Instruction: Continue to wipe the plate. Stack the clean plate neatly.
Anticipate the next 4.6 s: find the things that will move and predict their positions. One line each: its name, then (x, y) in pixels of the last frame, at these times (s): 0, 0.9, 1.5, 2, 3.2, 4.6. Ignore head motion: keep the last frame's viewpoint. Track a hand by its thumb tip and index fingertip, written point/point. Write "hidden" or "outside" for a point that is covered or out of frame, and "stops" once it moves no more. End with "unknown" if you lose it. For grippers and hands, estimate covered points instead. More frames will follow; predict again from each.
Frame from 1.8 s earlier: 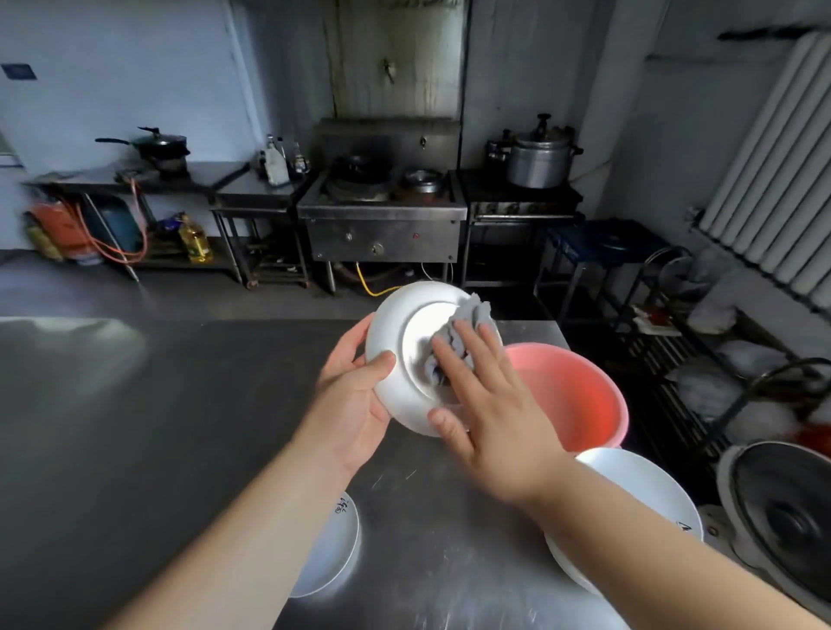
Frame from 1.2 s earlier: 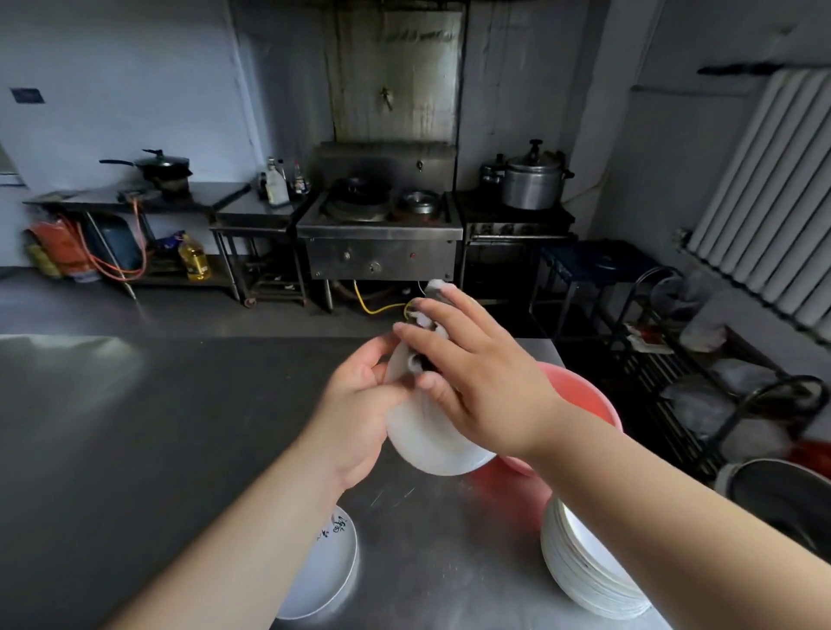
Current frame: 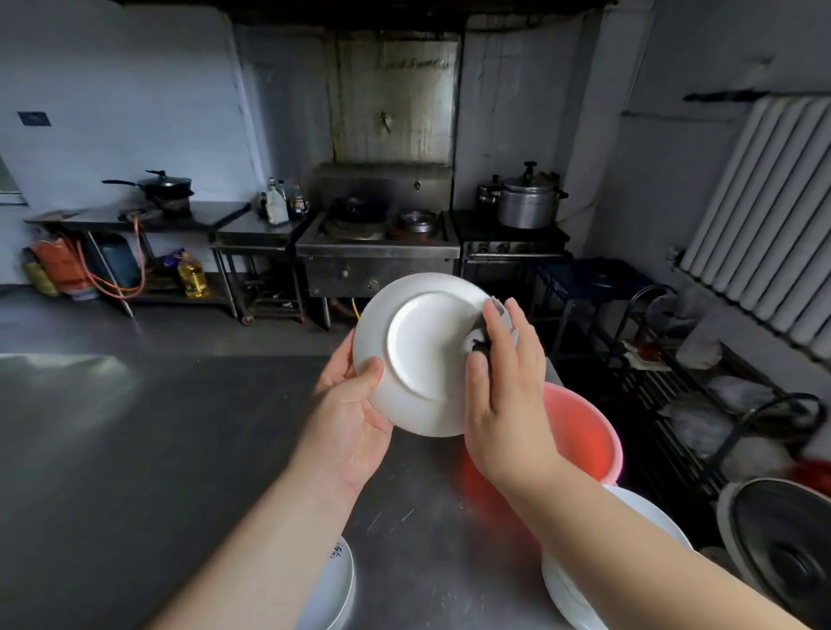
white plate with calligraphy: (430, 355) (425, 331) (423, 344) (425, 349) (447, 466) (620, 551)
gray cleaning cloth: (482, 333) (478, 342) (465, 373) (488, 330) (543, 499) (709, 551)
left hand: (386, 365)/(380, 321) (410, 344)/(416, 319) (405, 353)/(414, 325) (411, 350)/(435, 332) (399, 430)/(422, 403) (603, 515)/(592, 494)
right hand: (483, 353)/(495, 305) (453, 368)/(483, 315) (437, 406)/(470, 345) (486, 343)/(485, 309) (515, 428)/(525, 473) (686, 543)/(689, 536)

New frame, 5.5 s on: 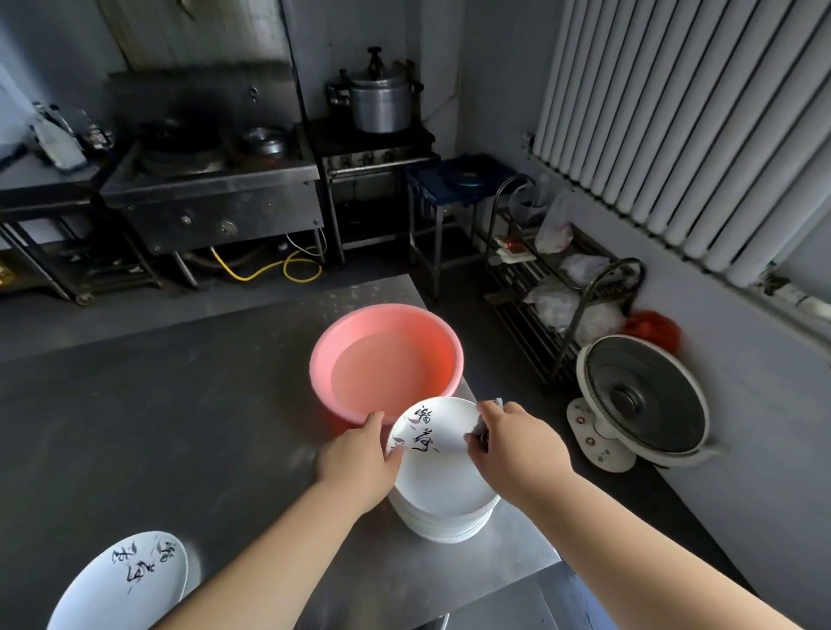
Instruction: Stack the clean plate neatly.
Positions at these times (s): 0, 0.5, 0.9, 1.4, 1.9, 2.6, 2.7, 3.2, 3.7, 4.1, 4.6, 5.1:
white plate with calligraphy: (444, 456) (471, 447) stops
white plate with calligraphy: (119, 591) (119, 591) (119, 591) (122, 602) (258, 561) (270, 560) stops
gray cleaning cloth: (484, 426) (380, 478) (300, 517) (206, 563) (335, 545) (291, 533) (282, 532) (283, 521) (292, 559) (299, 561) (311, 531) (329, 534)
left hand: (401, 440)/(384, 410) (151, 528)/(139, 529) outside/(19, 622) outside/(77, 605) (224, 606)/(221, 548) (254, 609)/(236, 553) (258, 612)/(238, 555) stops
right hand: (471, 429)/(481, 420) (235, 491)/(259, 465) (161, 576)/(186, 552) (188, 580)/(198, 560) (320, 556)/(330, 547) (281, 556)/(291, 512) (269, 568)/(280, 513) (268, 596)/(272, 545) outside/(283, 603) outside/(288, 602) (301, 610)/(295, 552) (312, 616)/(315, 550)

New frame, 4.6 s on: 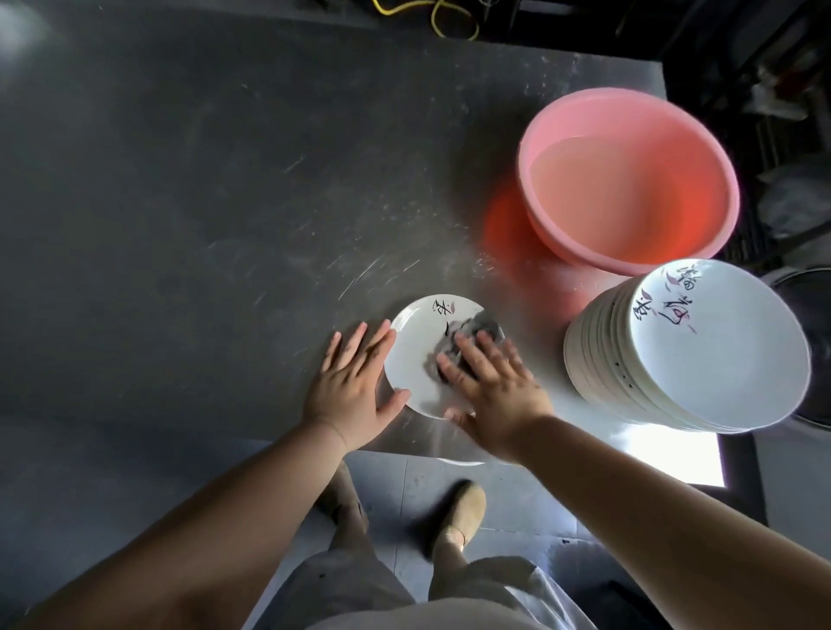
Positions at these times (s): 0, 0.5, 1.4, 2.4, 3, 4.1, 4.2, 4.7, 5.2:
white plate with calligraphy: (443, 356) (443, 356) (444, 356) (432, 363) (435, 349) (436, 343) (433, 345) (434, 347) (447, 308)
gray cleaning cloth: (470, 342) (487, 352) (489, 363) (479, 363) (475, 360) (480, 348) (471, 361) (504, 374) (511, 316)
left hand: (401, 388)/(387, 330) (400, 388)/(385, 329) (419, 405)/(381, 350) (420, 404)/(405, 356) (432, 409)/(408, 367) (411, 399)/(409, 369) (413, 404)/(411, 374) (386, 326)/(372, 343) (385, 269)/(393, 309)
right hand: (447, 407)/(445, 352) (455, 417)/(464, 359) (460, 418)/(470, 365) (461, 411)/(461, 358) (445, 417)/(457, 360) (460, 386)/(460, 346) (461, 409)/(447, 366) (510, 336)/(510, 348) (527, 300)/(504, 295)

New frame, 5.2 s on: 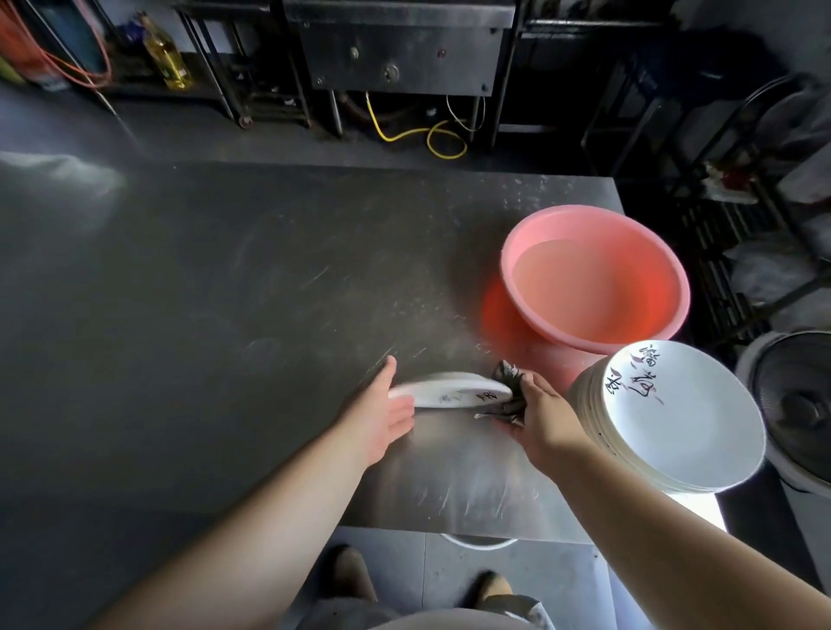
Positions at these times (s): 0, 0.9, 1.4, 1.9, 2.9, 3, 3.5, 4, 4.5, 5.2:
white plate with calligraphy: (449, 391) (476, 237) (453, 204) (444, 206) (466, 204) (438, 156) (449, 164) (414, 183) (435, 164) (521, 123)
gray cleaning cloth: (506, 394) (523, 161) (508, 195) (537, 224) outside (629, 63) (578, 196) (513, 183) (566, 101) (628, 132)
left hand: (397, 359)/(405, 392) (416, 217)/(403, 151) (374, 187)/(369, 104) (353, 177)/(344, 87) (350, 170)/(341, 64) (321, 140)/(315, 40) (364, 170)/(359, 79) (340, 174)/(362, 121) (388, 156)/(410, 107) (474, 177)/(519, 140)
right hand: (519, 379)/(498, 375) (449, 265)/(479, 151) (432, 333)/(458, 200) (491, 291)/(514, 166) (556, 78)/outside (551, 183)/(571, 23) (511, 259)/(550, 135) (450, 259)/(505, 138) (576, 151)/(573, 76) (551, 228)/(594, 106)

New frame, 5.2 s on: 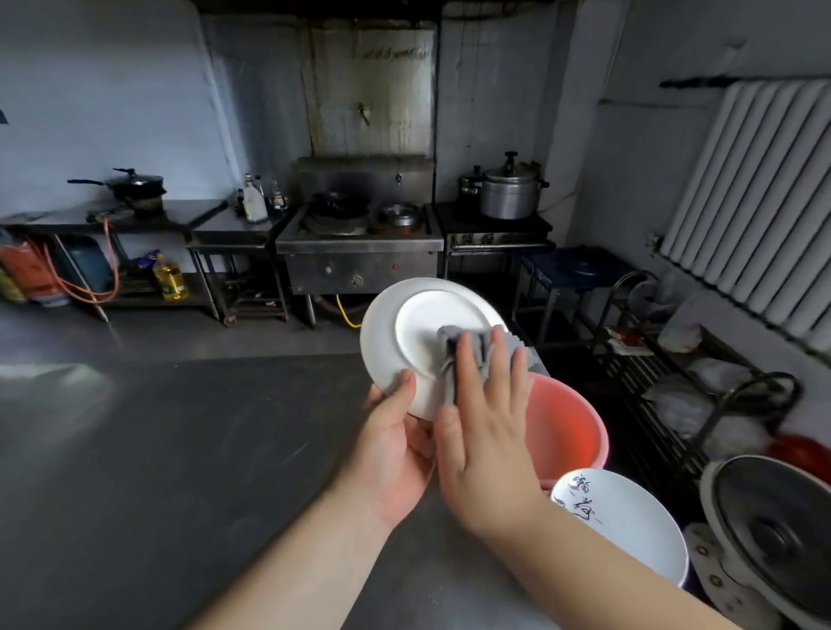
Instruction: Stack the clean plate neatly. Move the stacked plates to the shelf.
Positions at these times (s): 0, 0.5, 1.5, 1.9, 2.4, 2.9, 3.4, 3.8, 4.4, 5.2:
white plate with calligraphy: (434, 348) (552, 442) (624, 525) (618, 530) stops
gray cleaning cloth: (470, 355) (644, 464) (665, 519) (663, 522) (591, 486) (432, 543) (444, 576) stops
left hand: (417, 371)/(438, 350) (500, 428)/(512, 403) (570, 507)/(561, 474) (566, 513)/(551, 478) (515, 499)/(495, 471) (329, 587)/(321, 563) (404, 580)/(394, 554) (548, 528)/(519, 491) (573, 534)/(548, 509) (582, 552)/(560, 547)
right hand: (454, 393)/(467, 337) (629, 401)/(628, 432) (691, 527)/(675, 515) (676, 530)/(674, 516) (595, 496)/(604, 488) (430, 555)/(423, 536) (459, 558)/(459, 531) (594, 520)/(584, 489) (670, 520)/(654, 511) (685, 532)/(658, 543)

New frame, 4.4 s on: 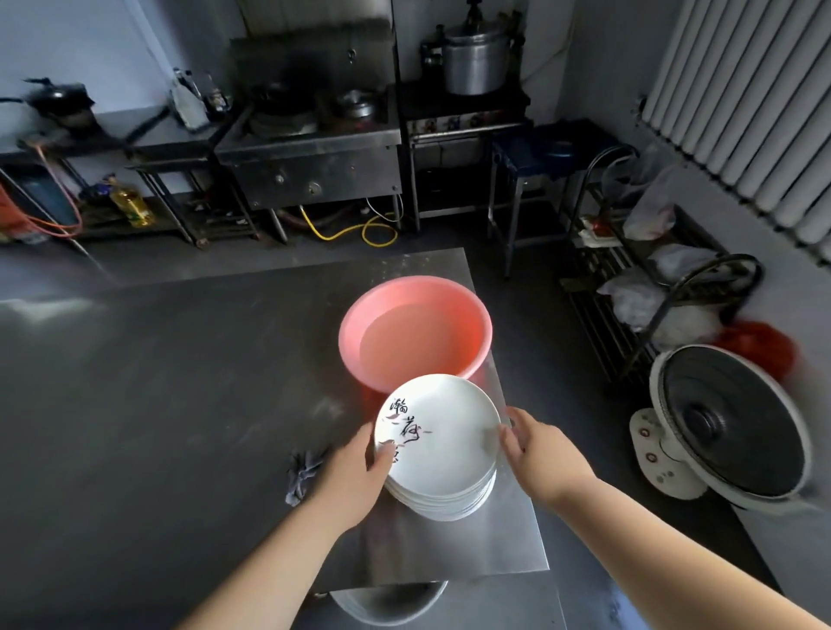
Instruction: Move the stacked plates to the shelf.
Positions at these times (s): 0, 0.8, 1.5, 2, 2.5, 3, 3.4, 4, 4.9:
white plate with calligraphy: (438, 435) (438, 435) (433, 435) (428, 435) (427, 422) (387, 408) (184, 518) outside outside
stack of white plates: (439, 456) (439, 456) (435, 446) (430, 446) (430, 435) (393, 418) (208, 519) outside outside
left hand: (390, 442)/(382, 418) (394, 458)/(393, 451) (399, 463)/(395, 455) (391, 457)/(386, 449) (385, 454)/(383, 437) (347, 453)/(326, 406) (138, 597)/(102, 536) outside outside
right hand: (500, 424)/(500, 414) (498, 436)/(478, 446) (498, 436)/(475, 422) (478, 445)/(475, 418) (476, 430)/(483, 402) (444, 407)/(443, 372) (256, 490)/(254, 445) outside outside

